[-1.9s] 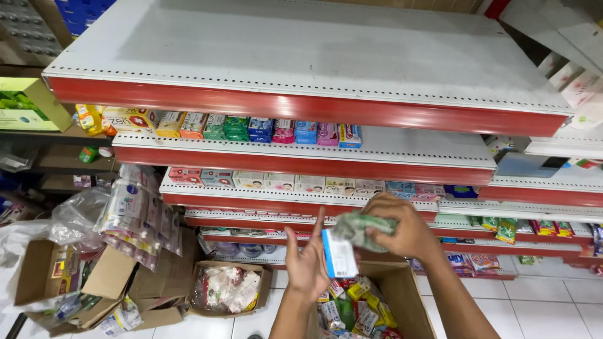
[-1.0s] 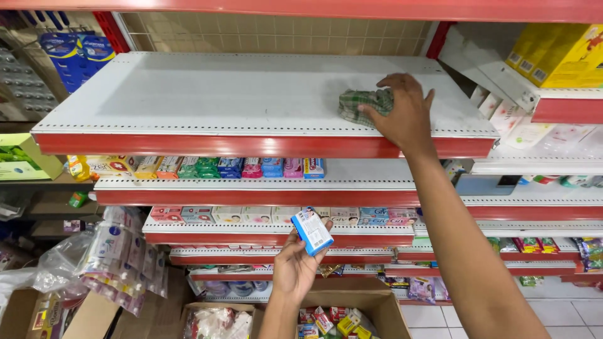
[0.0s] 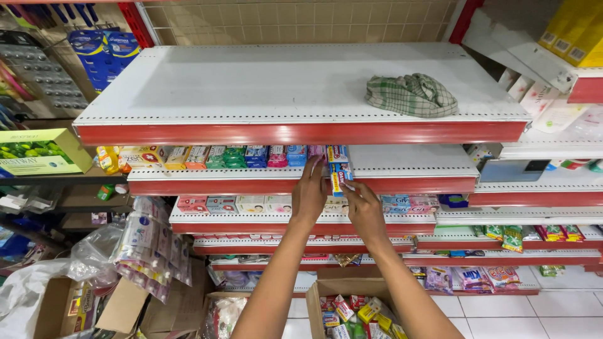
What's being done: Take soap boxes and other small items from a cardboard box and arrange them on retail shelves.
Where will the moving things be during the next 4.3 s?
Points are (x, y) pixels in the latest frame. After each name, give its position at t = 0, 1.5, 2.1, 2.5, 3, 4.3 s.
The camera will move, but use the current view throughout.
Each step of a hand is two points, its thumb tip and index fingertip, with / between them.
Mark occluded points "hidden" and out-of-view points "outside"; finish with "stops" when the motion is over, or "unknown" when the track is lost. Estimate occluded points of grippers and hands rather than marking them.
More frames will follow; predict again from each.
blue and white soap box: (340, 179) (335, 159) (335, 160) (335, 159) (335, 157) (336, 154)
left hand: (321, 176)/(322, 160) (325, 167)/(321, 160) (324, 163)/(321, 158) (323, 162)/(321, 159) (332, 164)/(321, 159) (323, 211)/(321, 209)
right hand: (350, 195)/(341, 185) (338, 169)/(341, 146) (341, 146)/(344, 141) (340, 144)/(344, 139) (337, 146)/(339, 141) (372, 210)/(368, 211)

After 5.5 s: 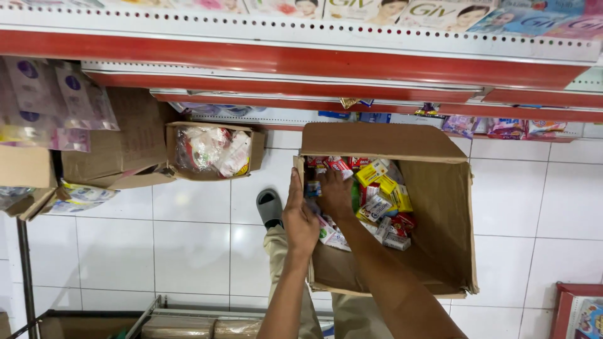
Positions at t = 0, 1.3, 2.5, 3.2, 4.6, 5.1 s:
left hand: (300, 206)/(293, 170) (294, 170)/(450, 140) (520, 297)/(538, 249) outside/(541, 185) unknown

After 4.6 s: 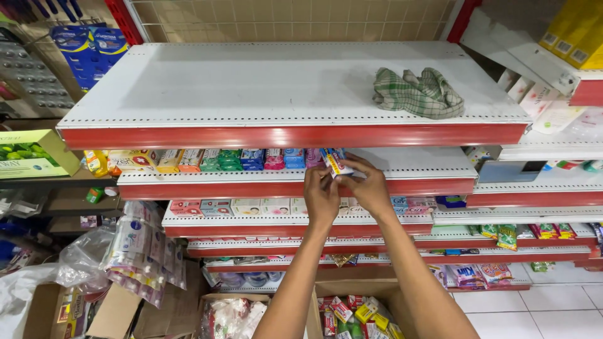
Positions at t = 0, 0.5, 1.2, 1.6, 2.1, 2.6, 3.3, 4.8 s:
green checked cloth: (417, 93) (417, 93) (417, 93) hidden hidden hidden hidden (331, 264)
red and white soap box: hidden hidden hidden hidden hidden hidden (346, 304) (333, 232)
left hand: (336, 179)/(330, 170) (334, 174)/(331, 162) (333, 174)/(328, 161) (313, 268)/(314, 263) (316, 325)/(307, 295) (313, 329)/(304, 301) (316, 310)/(308, 289) (310, 237)/(334, 237)
right hand: (337, 182)/(340, 161) (344, 164)/(342, 157) (341, 164)/(341, 156) (373, 215)/(380, 209) outside outside/(328, 329) (343, 328)/(341, 315) (330, 278)/(339, 269)

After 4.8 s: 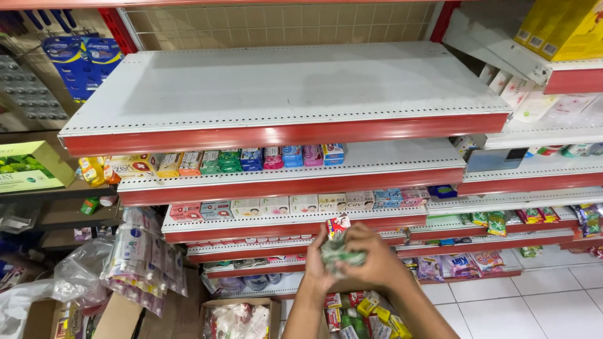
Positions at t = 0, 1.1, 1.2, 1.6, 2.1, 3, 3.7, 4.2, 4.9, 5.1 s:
green checked cloth: (339, 255) (348, 240) (347, 235) (331, 246) (408, 87) (414, 95) stops
red and white soap box: (337, 227) (344, 268) (341, 262) (315, 226) (350, 216) (359, 168) (356, 159) stops
left hand: (317, 234)/(338, 231) (349, 264)/(353, 239) (346, 257)/(351, 242) (303, 236)/(328, 228) (362, 233)/(338, 205) (362, 185)/(347, 175) (355, 185)/(346, 179) (322, 312)/(310, 301) (321, 332)/(315, 326) (324, 329)/(317, 325)
right hand: (339, 268)/(346, 260) (353, 248)/(359, 243) (353, 242)/(361, 236) (340, 268)/(344, 250) (406, 101)/(435, 82) (369, 184)/(365, 173) (363, 168)/(361, 158) (355, 301)/(354, 295) (320, 319)/(328, 318) (336, 324)/(340, 321)

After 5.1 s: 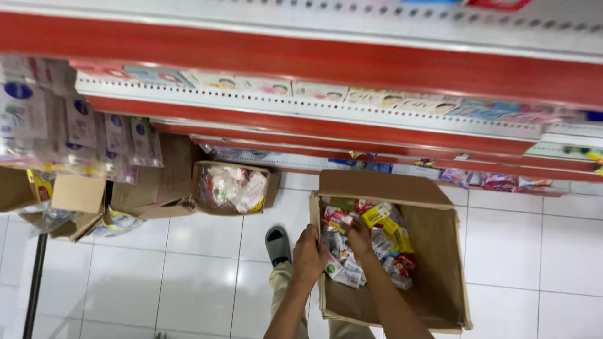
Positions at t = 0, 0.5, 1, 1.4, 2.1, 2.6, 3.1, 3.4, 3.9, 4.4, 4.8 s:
green checked cloth: outside outside outside (383, 226) (476, 255) (383, 307) hidden hidden hidden hidden hidden
red and white soap box: (337, 218) (369, 209) (417, 209) (395, 169) (367, 263) (391, 172) (452, 207) (484, 168) outside outside outside
left hand: (325, 243)/(317, 237) (345, 188)/(389, 197) (385, 193)/(449, 187) (333, 181)/(396, 172) (337, 226)/(443, 215) (353, 161)/(428, 186) (456, 221)/(466, 186) (522, 204)/(468, 168) outside/(596, 44) (476, 77)/(467, 2) (454, 84)/outside
right hand: (341, 224)/(346, 219) (408, 266)/(415, 242) unknown

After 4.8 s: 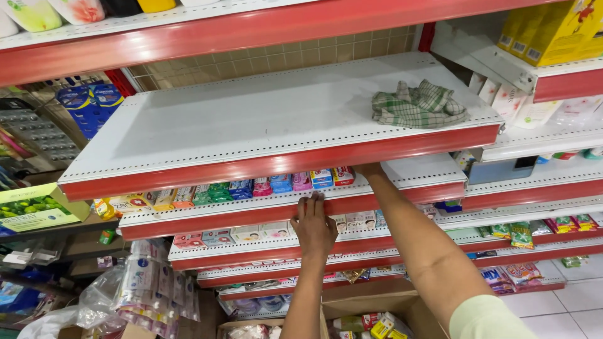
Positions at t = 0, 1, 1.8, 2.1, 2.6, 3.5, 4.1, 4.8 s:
green checked cloth: (417, 105) (417, 105) (417, 105) (417, 105) (417, 105) (417, 105) (417, 105) (318, 244)
red and white soap box: hidden hidden hidden hidden hidden (364, 325) (329, 281) (327, 268)
left hand: (325, 220)/(319, 195) (326, 225)/(317, 197) (319, 294)/(308, 275) outside/(307, 326) outside/(306, 325) outside/(322, 334) (300, 279)/(325, 262) (307, 262)/(324, 243)
right hand: (342, 150)/(344, 142) (336, 190)/(342, 153) (384, 229)/(378, 211) (360, 338)/(354, 326) outside/(350, 326) (372, 333)/(380, 322) (365, 244)/(359, 235) (315, 251)/(319, 235)

